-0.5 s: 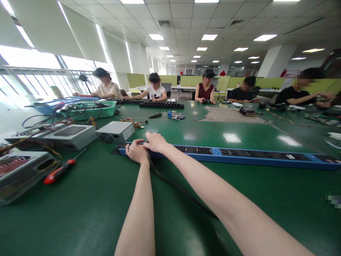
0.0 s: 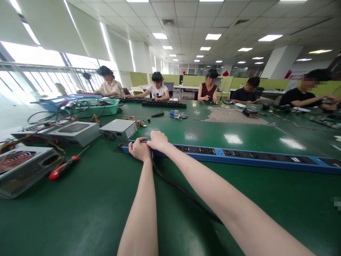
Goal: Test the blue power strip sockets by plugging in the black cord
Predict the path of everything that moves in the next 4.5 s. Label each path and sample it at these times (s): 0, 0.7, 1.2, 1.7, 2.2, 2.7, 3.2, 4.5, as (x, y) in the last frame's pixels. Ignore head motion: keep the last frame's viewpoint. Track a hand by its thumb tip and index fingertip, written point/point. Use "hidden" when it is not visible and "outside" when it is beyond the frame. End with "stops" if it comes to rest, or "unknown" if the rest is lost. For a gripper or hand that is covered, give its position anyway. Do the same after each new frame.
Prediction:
black power cord with plug: (167, 180) (166, 180) (165, 179) (169, 166) (219, 134) (228, 182) (218, 179) (215, 178)
right hand: (150, 141)/(153, 138) (150, 143)/(155, 141) (148, 142)/(154, 142) (151, 126)/(159, 132) (195, 18)/(197, 42) (165, 139)/(167, 141) stops

